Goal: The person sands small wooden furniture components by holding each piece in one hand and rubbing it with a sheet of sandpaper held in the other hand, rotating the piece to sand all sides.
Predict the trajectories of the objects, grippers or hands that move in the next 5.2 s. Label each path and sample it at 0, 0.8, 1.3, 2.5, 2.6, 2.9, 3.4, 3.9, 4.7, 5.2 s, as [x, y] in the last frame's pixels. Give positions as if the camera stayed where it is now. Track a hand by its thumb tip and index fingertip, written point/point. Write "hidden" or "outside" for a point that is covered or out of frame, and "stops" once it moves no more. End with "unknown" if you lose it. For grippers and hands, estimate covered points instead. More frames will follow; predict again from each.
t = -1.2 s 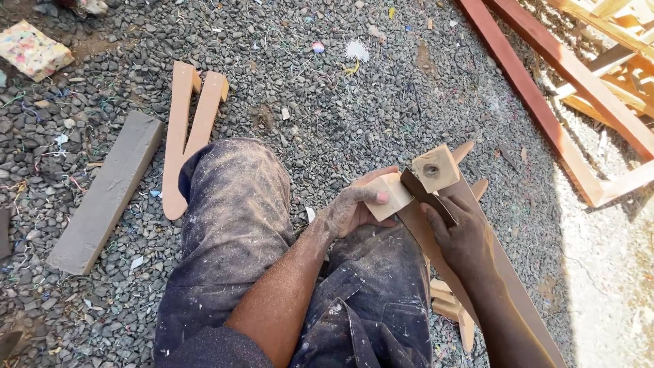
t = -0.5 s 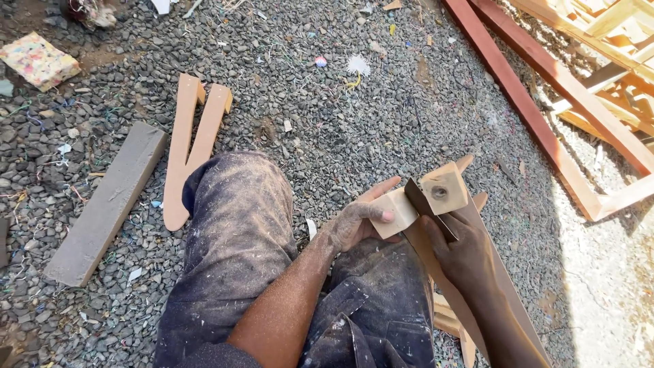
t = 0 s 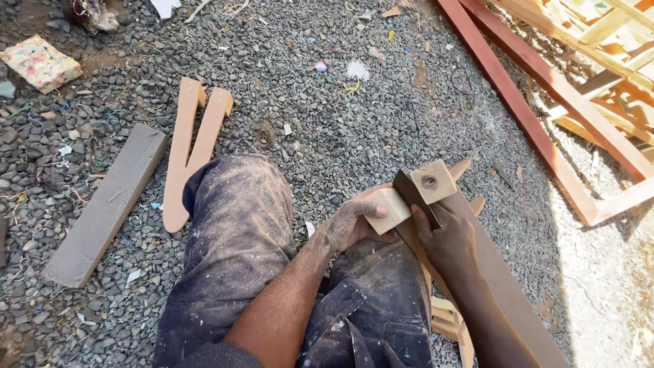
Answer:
forked wooden furniture piece with block ends: [489, 256] [493, 259] [478, 241] [477, 258] [478, 258] [476, 255] [476, 254] [475, 251] [480, 262] [478, 262]
dark folded sandpaper: [415, 197] [414, 197] [428, 216] [407, 229] [408, 229] [403, 226] [407, 221] [410, 219] [405, 226] [405, 221]
left hand: [387, 210]/[398, 183] [382, 210]/[395, 183] [373, 215]/[390, 184] [368, 210]/[383, 183] [368, 211]/[385, 183] [373, 207]/[382, 178] [374, 206]/[382, 179] [371, 210]/[384, 181] [371, 212]/[384, 184] [374, 208]/[380, 181]
right hand: [410, 209]/[424, 219] [414, 212]/[425, 219] [428, 233]/[425, 227] [406, 251]/[404, 213] [395, 251]/[404, 213] [392, 244]/[403, 215] [394, 235]/[408, 203] [401, 223]/[402, 202] [400, 231]/[403, 212] [406, 237]/[398, 205]

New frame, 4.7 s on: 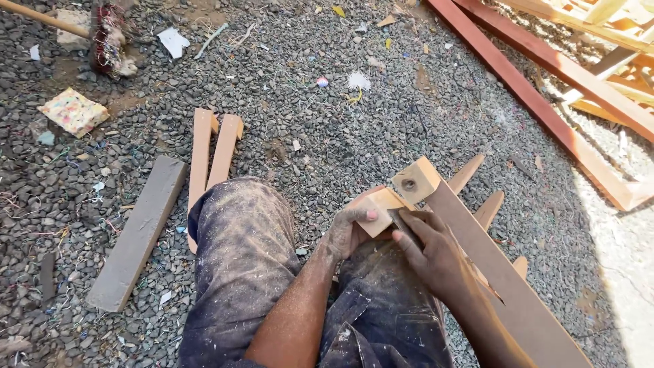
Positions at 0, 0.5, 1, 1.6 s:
left hand: [370, 218]/[383, 189] [374, 213]/[380, 187] [386, 218]/[379, 188] [379, 225]/[380, 187]

